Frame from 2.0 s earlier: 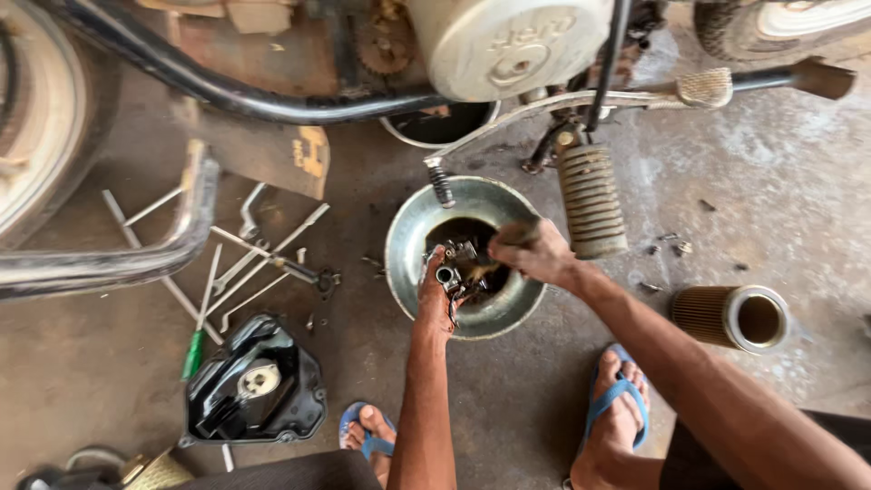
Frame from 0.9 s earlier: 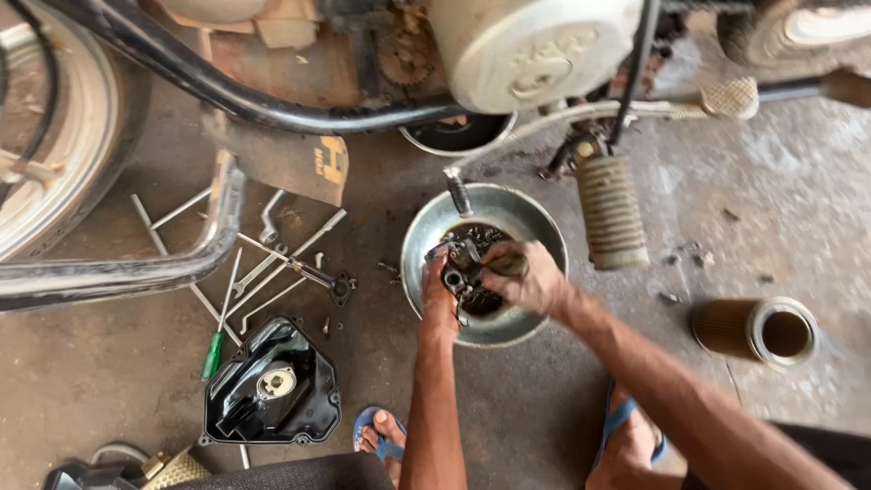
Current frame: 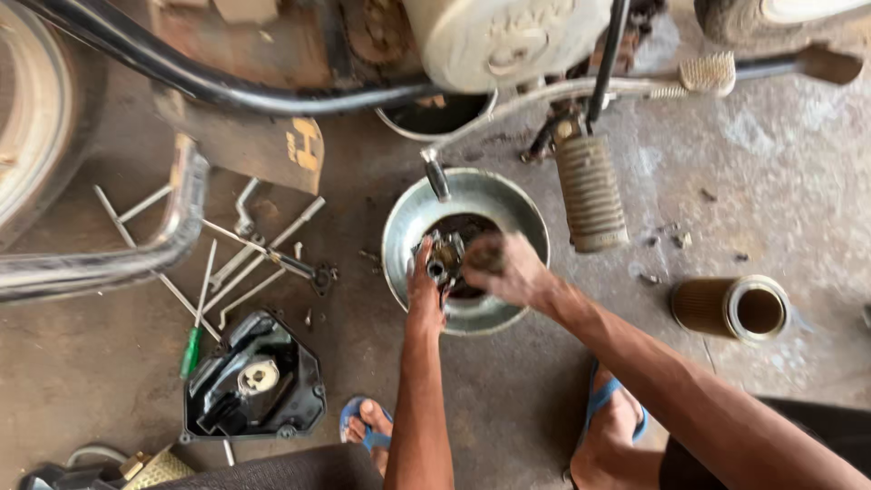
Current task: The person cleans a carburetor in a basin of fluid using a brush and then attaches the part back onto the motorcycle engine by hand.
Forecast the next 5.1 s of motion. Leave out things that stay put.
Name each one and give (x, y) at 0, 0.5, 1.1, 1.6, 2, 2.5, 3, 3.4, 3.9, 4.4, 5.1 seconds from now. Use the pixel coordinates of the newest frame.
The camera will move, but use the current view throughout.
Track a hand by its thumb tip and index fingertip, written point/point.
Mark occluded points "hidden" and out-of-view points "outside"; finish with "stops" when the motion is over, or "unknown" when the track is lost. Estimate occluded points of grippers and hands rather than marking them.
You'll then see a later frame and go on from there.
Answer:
wooden-handled cleaning brush: (482, 255) (490, 263) (498, 280) (498, 233) (493, 252) (485, 249) (516, 234) (504, 252) (482, 252) (484, 264) (524, 238)
right hand: (471, 274)/(468, 262) (476, 277)/(470, 265) (492, 296)/(491, 297) (487, 247)/(480, 236) (485, 263)/(483, 263) (477, 261)/(474, 257) (506, 242)/(506, 234) (496, 267)/(497, 264) (475, 271)/(465, 254) (473, 279)/(464, 267) (519, 250)/(520, 233)

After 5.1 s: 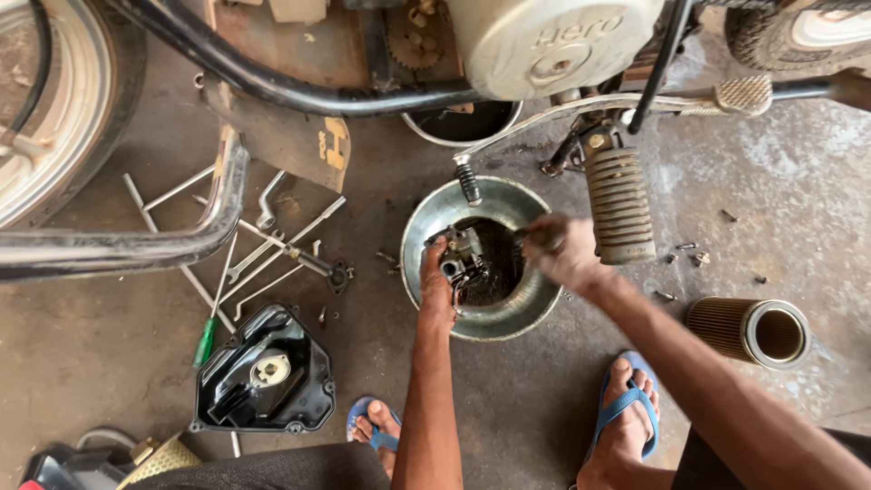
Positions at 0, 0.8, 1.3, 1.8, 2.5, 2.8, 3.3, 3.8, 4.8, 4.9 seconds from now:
wooden-handled cleaning brush: (536, 237) (499, 252) (503, 256) (503, 239) (513, 238) (509, 262) (497, 248) (490, 247) (524, 248) (520, 230)
right hand: (531, 249)/(532, 232) (494, 266)/(486, 256) (490, 269)/(481, 256) (494, 257)/(491, 252) (506, 252)/(501, 249) (506, 272)/(507, 255) (485, 258)/(481, 250) (483, 261)/(478, 247) (506, 262)/(503, 261) (509, 249)/(502, 243)

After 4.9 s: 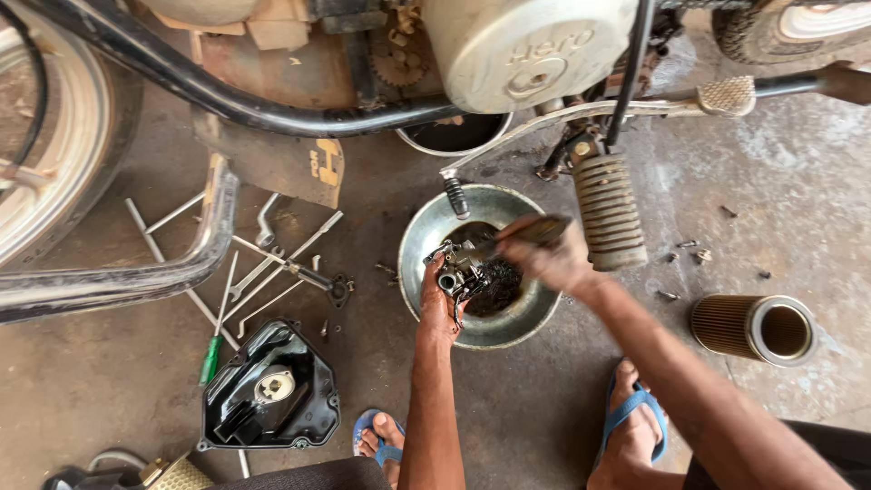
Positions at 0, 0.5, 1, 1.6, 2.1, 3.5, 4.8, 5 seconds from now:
metal carburetor: (459, 271) (458, 269) (451, 266) (455, 260) (449, 263) (451, 273) (485, 264) (465, 252)
wooden-handled cleaning brush: (520, 237) (496, 262) (528, 248) (492, 263) (501, 249) (526, 250) (517, 219) (527, 210)
left hand: (437, 257)/(451, 249) (439, 252)/(447, 251) (429, 256)/(440, 252) (430, 252)/(444, 246) (422, 254)/(436, 247) (430, 262)/(460, 253) (480, 246)/(476, 230) (432, 243)/(461, 234)
right hand: (509, 255)/(503, 250) (485, 275)/(483, 262) (520, 255)/(523, 244) (488, 276)/(481, 268) (493, 268)/(484, 256) (533, 247)/(521, 244) (479, 226)/(496, 223) (503, 204)/(498, 216)

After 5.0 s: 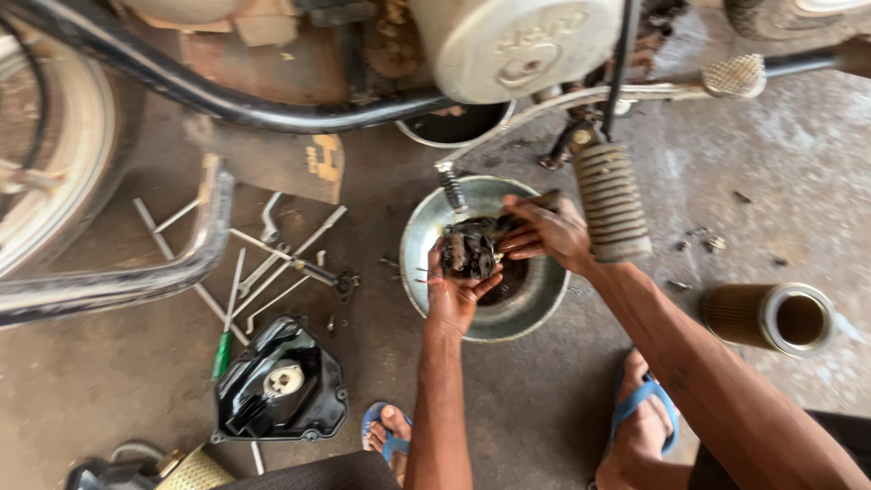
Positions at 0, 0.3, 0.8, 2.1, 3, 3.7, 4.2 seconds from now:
metal carburetor: (470, 250) (458, 257) (464, 259) (466, 263) (469, 265) stops
wooden-handled cleaning brush: (532, 207) (515, 264) (516, 263) (527, 251) (501, 274) (500, 273) (532, 266)
left hand: (436, 242)/(467, 232) (424, 251)/(452, 239) (434, 252)/(460, 240) (438, 250)/(453, 251) (449, 252)/(464, 258) (449, 249)/(470, 262) (447, 245)/(462, 246)
right hand: (507, 202)/(504, 214) (506, 286)/(510, 268) (498, 245)/(511, 240) (519, 272)/(510, 257) (497, 286)/(479, 278) (494, 293)/(475, 273) (522, 282)/(526, 253)

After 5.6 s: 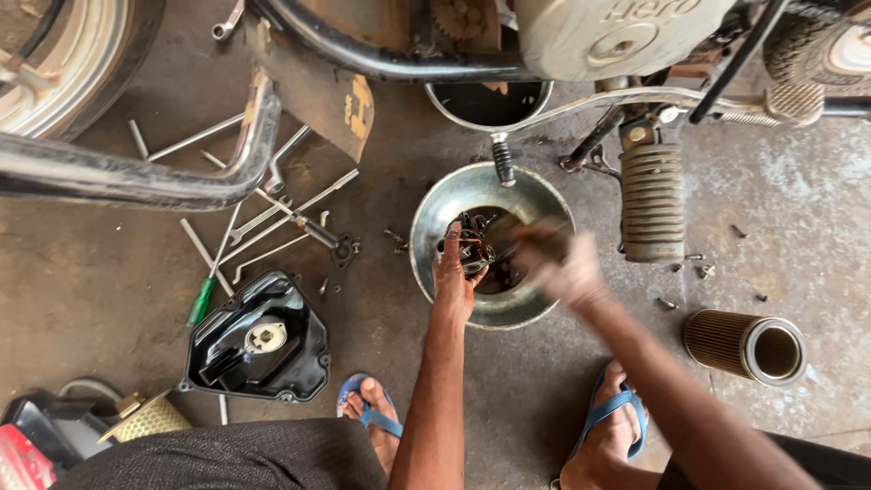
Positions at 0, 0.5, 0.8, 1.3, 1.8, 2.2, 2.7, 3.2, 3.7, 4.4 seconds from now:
wooden-handled cleaning brush: (531, 242) (512, 249) (498, 260) (549, 240) (513, 279) (519, 236) (522, 220) (504, 236) (504, 241) (511, 251)
left hand: (455, 231)/(465, 233) (458, 233)/(467, 240) (458, 230)/(448, 248) (446, 229)/(459, 245) (439, 240)/(472, 248) (443, 239)/(479, 251) (442, 236)/(473, 247) (445, 236)/(469, 247) (447, 237)/(472, 250) (453, 237)/(475, 250)
right hand: (514, 256)/(510, 237) (498, 261)/(491, 249) (483, 272)/(478, 257) (534, 243)/(534, 241) (509, 272)/(508, 271) (505, 245)/(502, 235) (505, 230)/(506, 219) (495, 247)/(492, 226) (498, 254)/(494, 230) (502, 268)/(492, 252)

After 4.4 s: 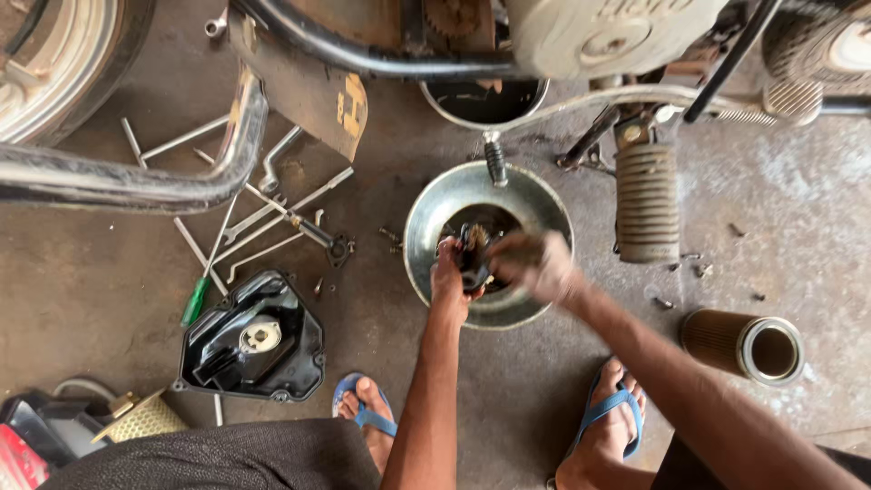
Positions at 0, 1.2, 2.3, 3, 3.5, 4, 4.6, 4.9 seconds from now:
metal carburetor: (471, 259) (461, 253) stops
wooden-handled cleaning brush: (506, 252) (532, 225) (538, 238) (510, 237) (510, 255) (534, 257) (509, 245) (514, 246)
left hand: (448, 237)/(471, 251) (426, 243)/(464, 248) (432, 232)/(457, 246) (441, 237)/(439, 234) (447, 232)/(424, 239) (447, 231)/(440, 230) (446, 232)/(427, 236) (448, 236)/(427, 239)
right hand: (497, 269)/(487, 253) (517, 237)/(508, 234) (523, 247)/(524, 236) (507, 248)/(501, 227) (490, 260)/(483, 247) (522, 260)/(523, 247) (497, 250)/(490, 235) (503, 251)/(498, 231)

